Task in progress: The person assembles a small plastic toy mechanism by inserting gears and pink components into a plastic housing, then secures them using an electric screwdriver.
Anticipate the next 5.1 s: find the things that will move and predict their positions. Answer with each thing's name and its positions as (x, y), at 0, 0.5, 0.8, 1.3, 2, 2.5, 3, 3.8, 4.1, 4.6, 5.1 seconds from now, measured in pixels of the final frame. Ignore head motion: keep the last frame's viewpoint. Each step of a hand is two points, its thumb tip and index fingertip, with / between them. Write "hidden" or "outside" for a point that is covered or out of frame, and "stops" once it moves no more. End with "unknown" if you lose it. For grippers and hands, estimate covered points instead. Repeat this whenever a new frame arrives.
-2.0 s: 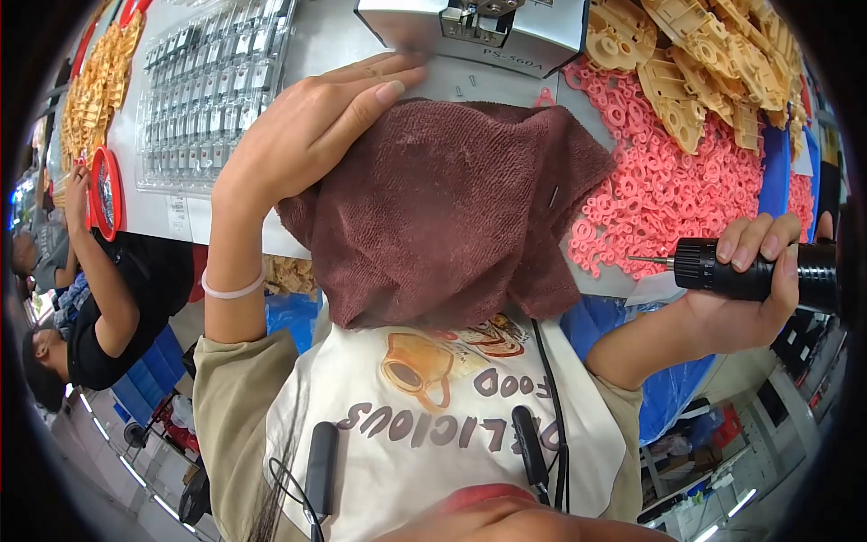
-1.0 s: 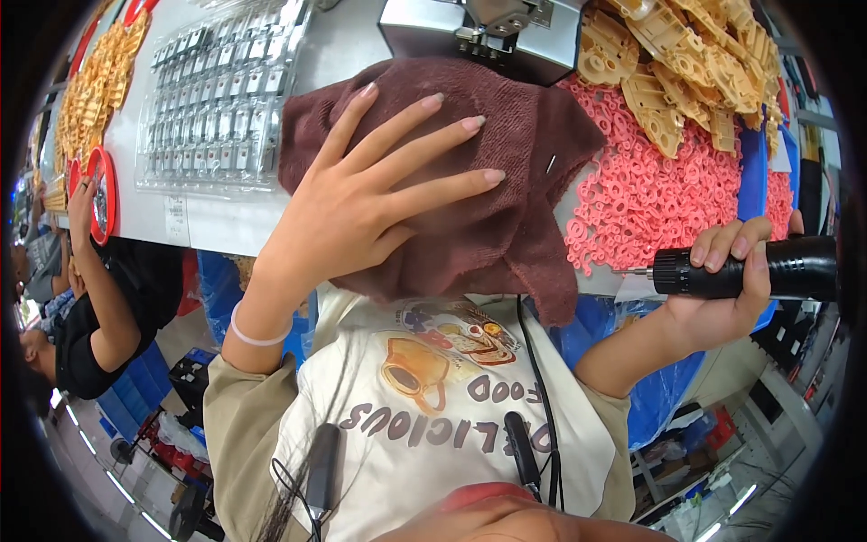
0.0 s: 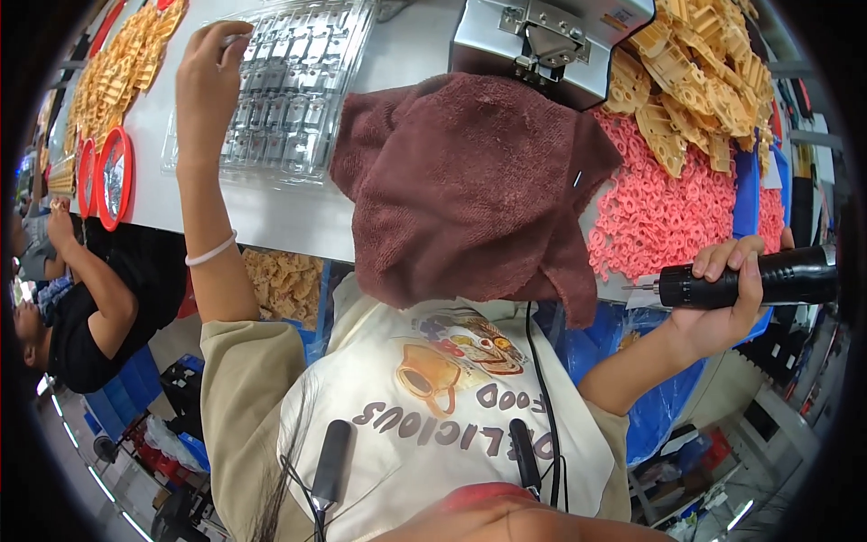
black electric screwdriver: (745, 280) (734, 288) (750, 259) (669, 121) (638, 177) (638, 177) (638, 177) (638, 177) (638, 177) (669, 202) (694, 271)
small silver motor: (233, 39) (493, 153) (496, 143) (492, 171) (433, 151) (376, 124) (387, 119) (517, 142) (521, 148) (509, 144) (509, 144)
beige plastic housing: hidden hidden hidden hidden (776, 132) (488, 113) (481, 178) (489, 186) (488, 185) (474, 171) (474, 171)
left hand: (239, 38)/(249, 27) (500, 169)/(509, 151) (499, 157)/(514, 137) (487, 179)/(502, 149) (438, 172)/(438, 129) (361, 139)/(366, 76) (387, 136)/(384, 81) (506, 149)/(515, 130) (510, 148)/(513, 135) (562, 327)/(603, 284) (589, 263)/(619, 236)
right hand: (750, 263)/(779, 221) (748, 268)/(778, 221) (742, 239)/(774, 204) (643, 130)/(696, 93) (779, 143)/(797, 125) (468, 134)/(494, 101) (473, 249)/(467, 157) (641, 265)/(670, 247) (660, 177)/(685, 161) (713, 116)/(757, 104) unknown

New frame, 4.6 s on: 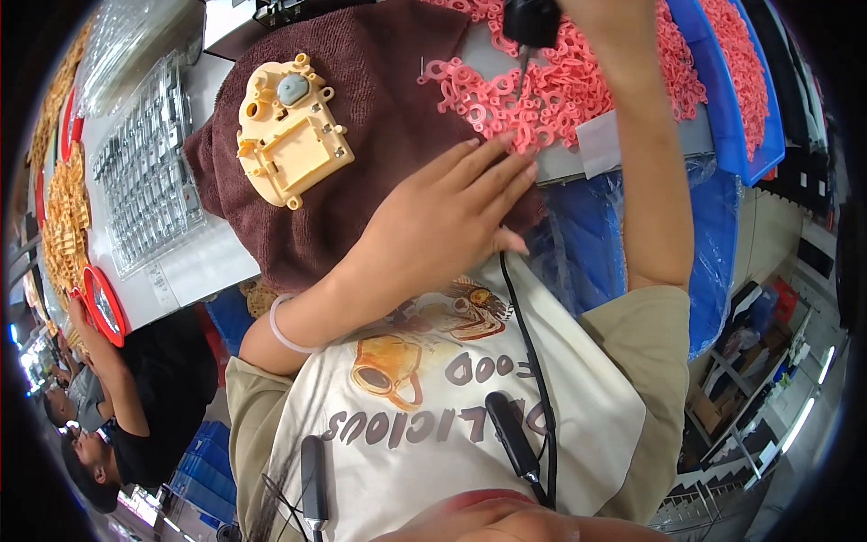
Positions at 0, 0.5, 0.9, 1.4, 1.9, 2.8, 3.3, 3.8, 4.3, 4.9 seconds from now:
maroon towel: (373, 142) (373, 142) (373, 142) (347, 176) (329, 189) (366, 184) stops
black electric screwdriver: (532, 20) (631, 89) (690, 152) (619, 132) (615, 111) (707, 64) outside (758, 64) (759, 186) (738, 168)
small silver motor: (293, 89) (293, 89) (293, 89) (293, 89) (293, 89) (286, 92) (337, 86) hidden hidden (305, 86)
beige plastic housing: (291, 133) (291, 133) (291, 133) (291, 133) (291, 133) (281, 142) (334, 139) (292, 114) (259, 96) (297, 142)
left hand: (511, 239)/(533, 167) (495, 150)/(508, 100) (458, 210)/(481, 178) (442, 191)/(453, 157) (425, 173)/(447, 134) (271, 153)/(242, 89) (312, 107)/(302, 78) (356, 57)/(361, 24) (432, 54)/(426, 48) (274, 93)/(270, 84)

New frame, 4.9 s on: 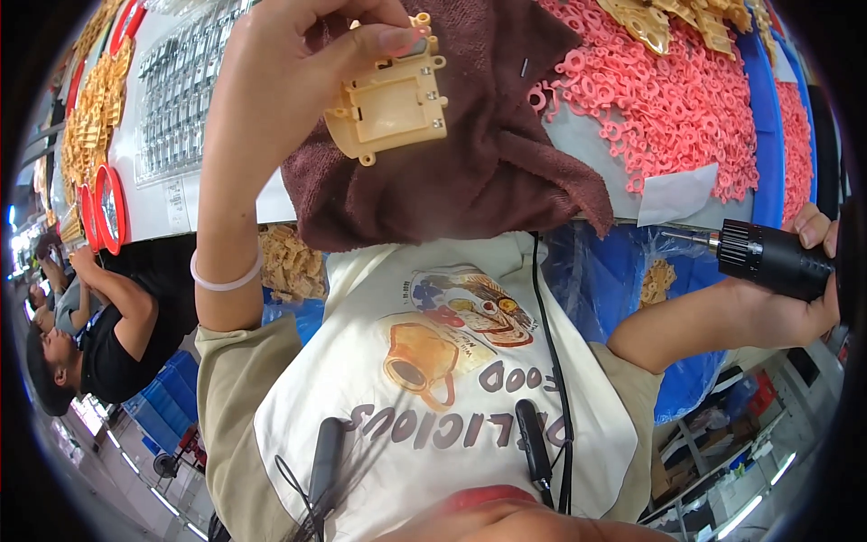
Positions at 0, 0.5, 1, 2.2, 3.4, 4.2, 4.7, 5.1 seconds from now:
black electric screwdriver: (775, 260) (775, 233) (777, 169) outside outside hidden outside outside
small silver motor: (413, 45) (421, 56) (431, 57) hidden hidden (471, 60) (477, 62) (479, 62)
beige plastic housing: (386, 98) (403, 108) (407, 109) (429, 118) (422, 43) (433, 127) stops
pink plastic ring bracket: (410, 34) (423, 45) (428, 49) hidden hidden (445, 51) (450, 54) (452, 53)
left hand: (383, 40)/(380, 29) (397, 46)/(397, 13) (414, 68)/(418, 35) (447, 74)/(436, 41) (443, 73)/(435, 37) (439, 69)/(429, 44) (443, 71)/(433, 39) (444, 70)/(433, 38)

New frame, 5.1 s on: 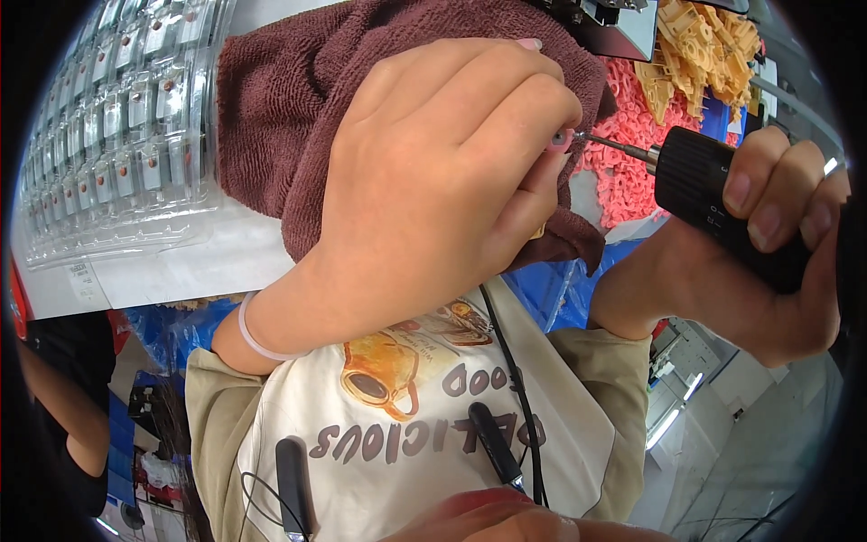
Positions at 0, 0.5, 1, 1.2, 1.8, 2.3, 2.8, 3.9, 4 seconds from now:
black electric screwdriver: (732, 203) (723, 208) (706, 208) (697, 199) (752, 190) (762, 239) (764, 221) (728, 21) (732, 21)
small silver motor: (559, 137) (558, 138) (555, 137) (553, 137) (549, 136) (547, 123) (545, 111) (570, 140) (570, 140)
beige plastic housing: (538, 230) (535, 232) (533, 236) (528, 234) (527, 171) (508, 176) (508, 164) hidden hidden
pink plastic ring bracket: (562, 140) (559, 141) (555, 140) (548, 139) (549, 136) (547, 129) (549, 112) (570, 143) (571, 143)
left hand: (530, 141)/(554, 116) (526, 137)/(551, 120) (525, 140)/(546, 118) (519, 138)/(541, 117) (517, 182)/(565, 109) (471, 224)/(585, 123) (478, 203)/(584, 102) (536, 147)/(572, 111) (535, 149)/(573, 111)
right hand: (827, 282)/(813, 258) (829, 292)/(806, 269) (823, 301)/(797, 271) (819, 286)/(789, 265) (833, 257)/(817, 222) (827, 267)/(818, 254) (824, 270)/(823, 250) unknown

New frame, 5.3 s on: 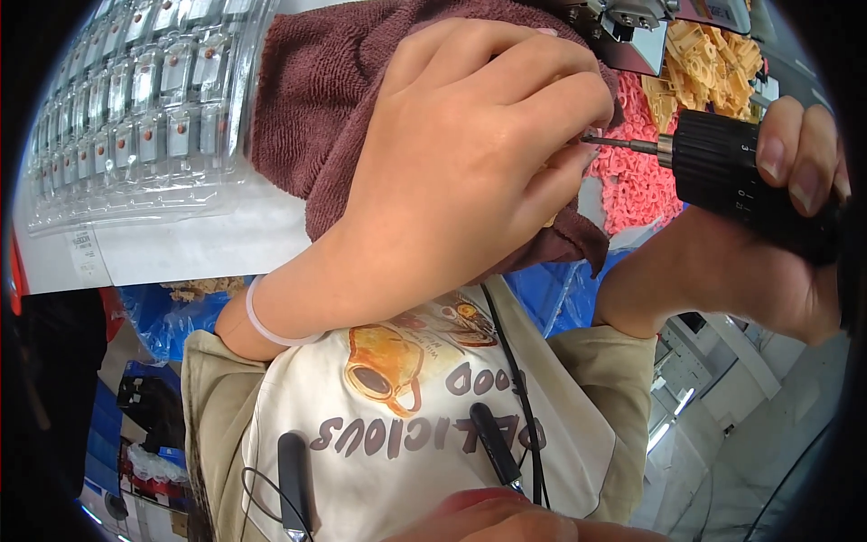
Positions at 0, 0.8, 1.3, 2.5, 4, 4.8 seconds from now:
maroon towel: (345, 115) (345, 115) (345, 115) (345, 115) (345, 115) (447, 139)
black electric screwdriver: (752, 176) (739, 177) (742, 184) (739, 204) (762, 311) (620, 427)
left hand: (569, 141)/(582, 118) (563, 148)/(592, 118) (568, 154)/(598, 121) (576, 144)/(601, 97) (568, 154)/(593, 109) (346, 287)/(356, 268)
right hand: (832, 231)/(819, 194) (823, 220)/(805, 180) (824, 231)/(809, 193) (823, 254)/(806, 211) (833, 329)/(826, 277) (751, 321)/(760, 262)

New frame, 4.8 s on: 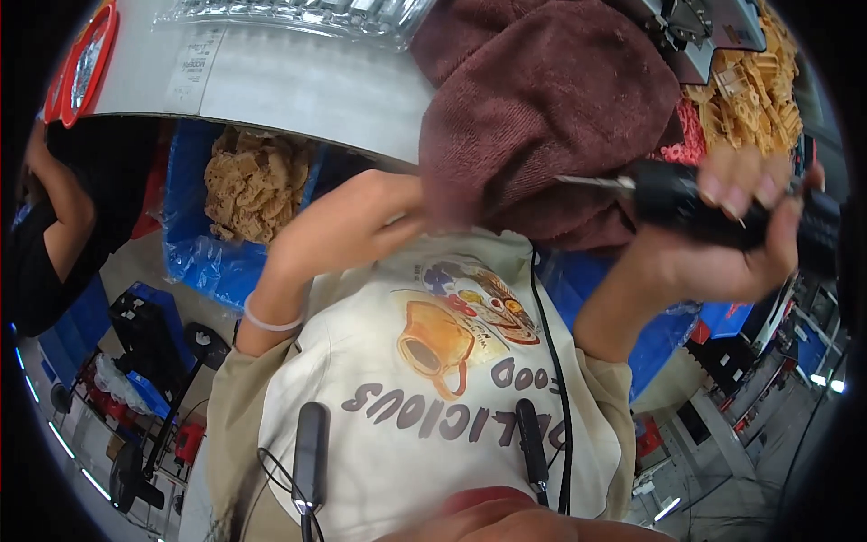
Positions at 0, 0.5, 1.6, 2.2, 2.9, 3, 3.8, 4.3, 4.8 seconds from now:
maroon towel: (542, 122) (544, 97) (560, 116) stops
black electric screwdriver: (725, 213) (711, 158) (790, 270) (752, 143) (715, 93) (715, 93) (715, 93) (715, 93) (681, 111)
small silver motor: hidden hidden hidden outside (503, 4) outside (615, 17) (628, 94) (623, 84)
beige plastic housing: hidden hidden hidden hidden (716, 18) (728, 56) (595, 91) (608, 107) (598, 99)
left hand: (414, 224)/(431, 210) (485, 144)/(495, 119) outside unknown
right hand: (796, 231)/(787, 169) (762, 159)/(737, 129) (788, 253)/(807, 225) (714, 125)/(751, 121) (719, 20)/outside (758, 47)/(772, 34) (620, 77)/(637, 38) (718, 156)/(732, 131) (671, 86)/(727, 77)

